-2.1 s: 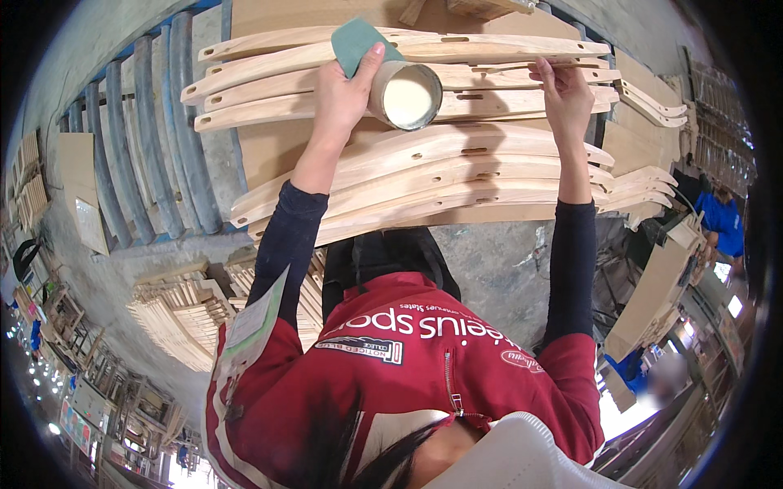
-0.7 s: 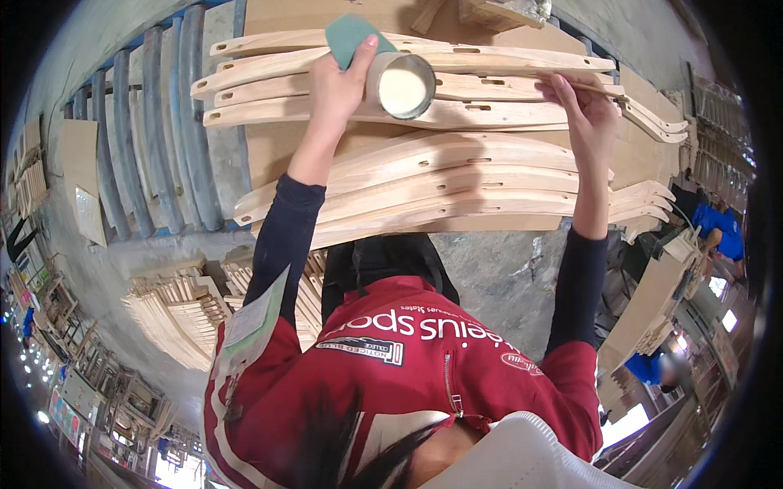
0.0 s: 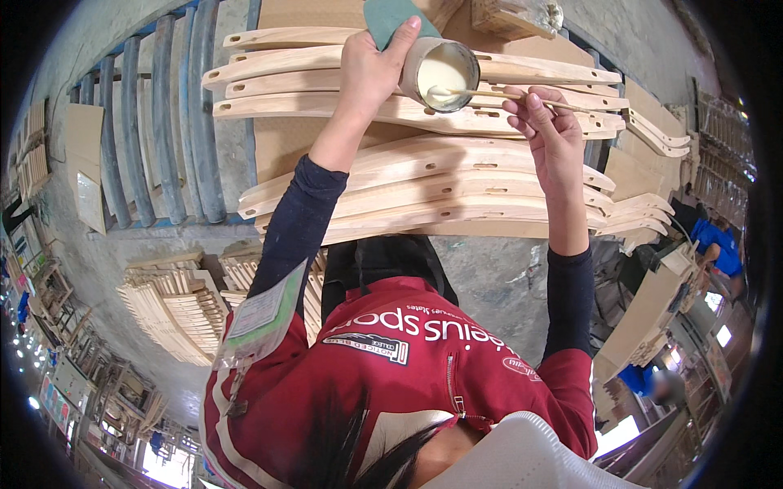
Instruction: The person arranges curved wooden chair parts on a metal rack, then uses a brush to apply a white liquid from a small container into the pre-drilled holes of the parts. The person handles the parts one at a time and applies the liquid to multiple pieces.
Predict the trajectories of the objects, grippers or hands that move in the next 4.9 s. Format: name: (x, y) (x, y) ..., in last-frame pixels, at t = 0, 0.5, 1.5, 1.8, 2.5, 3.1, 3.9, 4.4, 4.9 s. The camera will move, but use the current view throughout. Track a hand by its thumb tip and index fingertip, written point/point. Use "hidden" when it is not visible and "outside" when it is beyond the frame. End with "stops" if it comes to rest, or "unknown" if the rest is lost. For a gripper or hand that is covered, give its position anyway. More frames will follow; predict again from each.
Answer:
small round glue container: (442, 75) (413, 79) (407, 89) (407, 89) (403, 85) (408, 161) (421, 238) (400, 228) (368, 238)
thin wooden glue brush: (511, 97) (548, 61) (511, 35) (512, 35) (529, 30) (544, 222) (484, 266) (498, 228) (492, 203)
teal sandpaper piece: (394, 18) (373, 33) (369, 46) (369, 45) (366, 45) (359, 118) (376, 197) (363, 190) (327, 207)
left hand: (418, 21)/(413, 45) (393, 37)/(393, 53) (388, 47)/(388, 60) (389, 46)/(388, 62) (383, 47)/(381, 55) (381, 124)/(381, 123) (401, 211)/(402, 207) (378, 200)/(379, 203) (346, 215)/(346, 210)
right hand: (540, 94)/(530, 95) (566, 60)/(558, 57) (503, 30)/(513, 32) (501, 28)/(510, 33) (509, 32)/(518, 37) (545, 219)/(541, 212) (501, 271)/(497, 262) (513, 233)/(508, 224) (497, 203)/(495, 196)

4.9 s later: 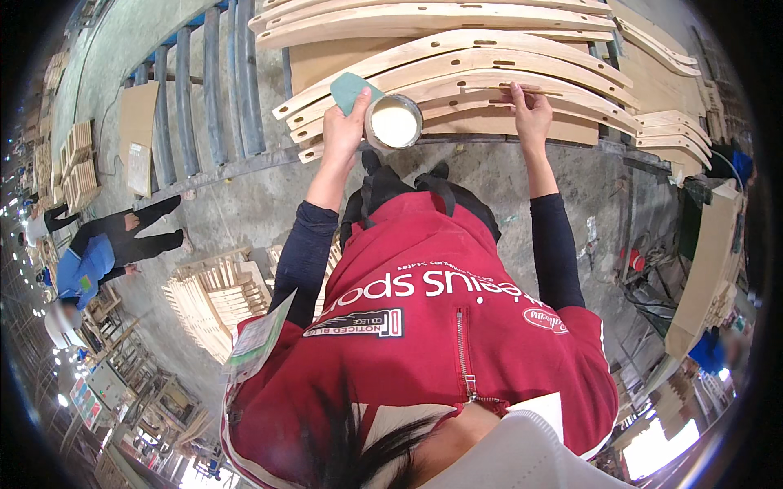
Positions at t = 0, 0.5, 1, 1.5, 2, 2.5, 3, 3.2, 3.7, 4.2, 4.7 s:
small round glue container: (394, 122) (390, 126) (376, 124) (381, 98) (398, 88) (410, 84) (389, 99) (384, 102) (377, 105) (363, 100) (358, 71)
thin wooden glue brush: (510, 88) (506, 86) (493, 96) (502, 92) (464, 91) (469, 80) (510, 67) (508, 66) (497, 62) (492, 71) (483, 70)
teal sandpaper piece: (351, 92) (346, 95) (333, 96) (336, 68) (354, 49) (364, 47) (345, 66) (338, 71) (332, 74) (320, 70) (319, 40)
left hand: (368, 92)/(371, 100) (363, 96)/(365, 104) (345, 94)/(353, 104) (352, 70)/(354, 77) (368, 49)/(374, 72) (378, 49)/(385, 65) (360, 67)/(364, 79) (354, 71)/(360, 82) (346, 73)/(353, 85) (330, 69)/(334, 76) (332, 40)/(333, 46)
right hand: (513, 84)/(511, 85) (514, 84)/(513, 85) (486, 94)/(489, 92) (503, 91)/(501, 85) (465, 84)/(463, 84) (489, 74)/(482, 75) (510, 60)/(511, 62) (510, 60)/(510, 63) (497, 58)/(501, 61) (484, 71)/(486, 69) (478, 66)/(476, 66)

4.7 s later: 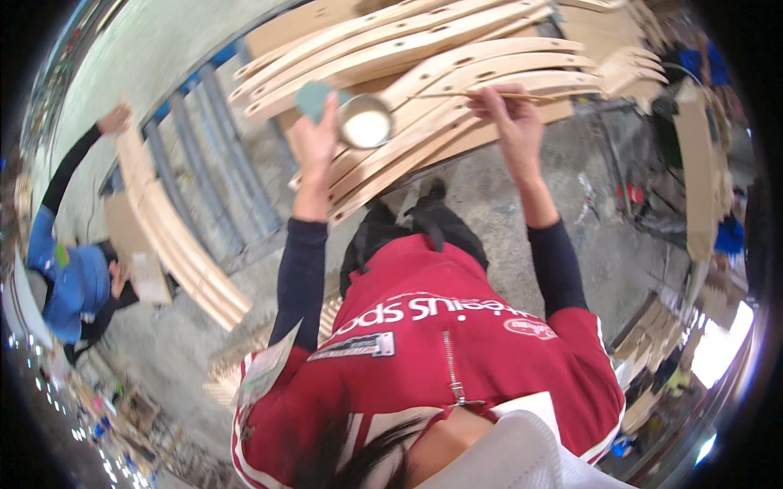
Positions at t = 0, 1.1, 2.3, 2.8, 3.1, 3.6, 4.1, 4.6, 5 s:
small round glue container: (365, 122) (398, 115) (379, 134) (369, 122) (372, 100) (384, 73) (371, 77) (359, 96) (357, 99)
thin wooden glue brush: (492, 95) (466, 83) (466, 79) (464, 79) (466, 70) (444, 64) (452, 26) (446, 27) (435, 27)
teal sandpaper piece: (317, 100) (357, 86) (336, 106) (325, 99) (325, 75) (332, 47) (323, 56) (315, 78) (312, 81)
left hand: (332, 97)/(331, 103) (370, 83)/(375, 100) (349, 102)/(356, 115) (338, 95)/(345, 107) (340, 70)/(346, 86) (348, 42)/(357, 61) (336, 49)/(344, 69) (327, 69)/(336, 83) (325, 73)/(335, 89)
right hand: (487, 93)/(484, 92) (484, 75)/(478, 78) (461, 76)/(465, 76) (459, 77)/(460, 75) (471, 67)/(470, 65) (454, 57)/(451, 57) (465, 17)/(463, 19) (444, 21)/(446, 25) (429, 24)/(435, 24)

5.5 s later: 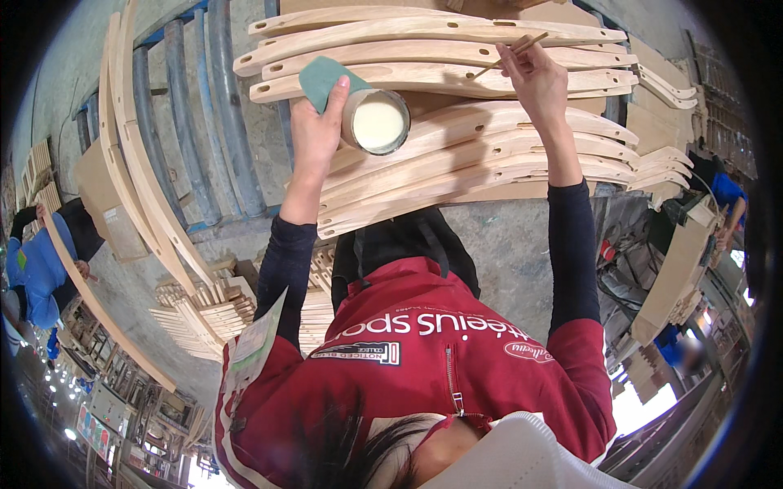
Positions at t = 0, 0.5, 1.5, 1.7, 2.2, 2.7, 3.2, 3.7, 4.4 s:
small round glue container: (376, 121) (415, 74) (426, 79) (413, 90) (400, 95) (387, 100) (382, 91) (399, 70) (382, 86)
thin wooden glue brush: (509, 55) (522, 94) (549, 59) (539, 53) (531, 48) (516, 33) (531, 41) (496, 85) (521, 27)
teal sandpaper piece: (325, 81) (359, 25) (372, 30) (360, 42) (348, 50) (332, 59) (325, 53) (333, 22) (320, 45)
left hand: (344, 78)/(346, 92) (383, 27)/(380, 47) (395, 31)/(394, 51) (382, 40)/(384, 57) (371, 49)/(372, 65) (353, 55)/(358, 71) (344, 48)/(350, 68) (359, 23)/(365, 42) (338, 44)/(346, 61)
right hand: (498, 48)/(509, 56) (542, 85)/(538, 83) (562, 56)/(556, 53) (545, 47)/(543, 49) (539, 41)/(540, 43) (510, 25)/(520, 31) (534, 33)/(534, 33) (501, 79)/(499, 80) (531, 19)/(522, 23)

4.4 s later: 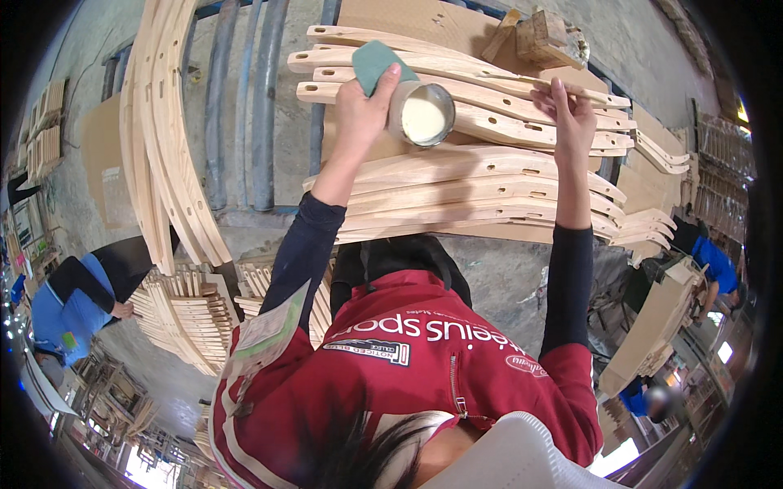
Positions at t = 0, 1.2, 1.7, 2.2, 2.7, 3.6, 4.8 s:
small round glue container: (421, 114) (389, 130) (357, 145) (333, 148) (356, 167) (305, 135) (267, 134)
thin wooden glue brush: (544, 87) (518, 54) (514, 53) (489, 126) (448, 181) (408, 37) (353, 26)
teal sandpaper piece: (377, 64) (344, 88) (308, 110) (271, 114) (278, 127) (256, 111) (228, 111)
left hand: (395, 66)/(393, 84) (361, 87)/(365, 106) (325, 106)/(330, 118) (289, 114)/(299, 120) (300, 129)/(318, 137) (263, 106)/(279, 118) (234, 104)/(253, 115)
right hand: (554, 81)/(546, 83) (511, 47)/(522, 50) (512, 42)/(518, 46) (498, 121)/(491, 115) (452, 179)/(448, 171) (408, 27)/(407, 32) (342, 23)/(354, 28)

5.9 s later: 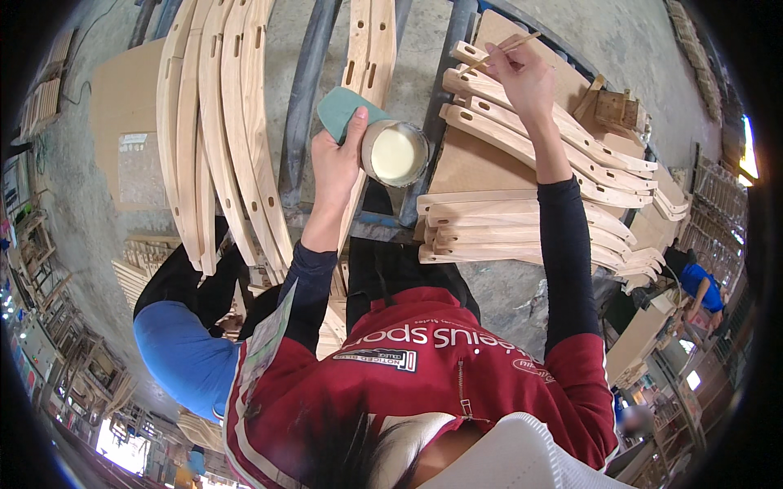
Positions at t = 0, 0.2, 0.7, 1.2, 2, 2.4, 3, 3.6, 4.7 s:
small round glue container: (394, 153) (396, 150) (412, 109) (449, 108) (419, 127) (420, 127) (418, 129) (403, 130) (436, 122)
thin wooden glue brush: (502, 51) (502, 54) (527, 119) (515, 131) (535, 113) (538, 120) (534, 113) (523, 96) (501, 142)
teal sandpaper piece: (344, 111) (345, 109) (358, 64) (395, 53) (368, 85) (371, 82) (369, 84) (350, 89) (384, 70)
left hand: (361, 110)/(370, 120) (361, 107)/(369, 117) (379, 64)/(383, 78) (420, 55)/(419, 74) (388, 80)/(390, 94) (388, 81)/(391, 92) (382, 82)/(386, 98) (369, 87)/(375, 102) (407, 75)/(403, 92)
right hand: (489, 47)/(499, 56) (489, 51)/(499, 57) (538, 111)/(532, 112) (543, 129)/(534, 131) (540, 106)/(536, 110) (545, 111)/(541, 115) (535, 103)/(537, 109) (515, 90)/(520, 94) (528, 142)/(520, 141)

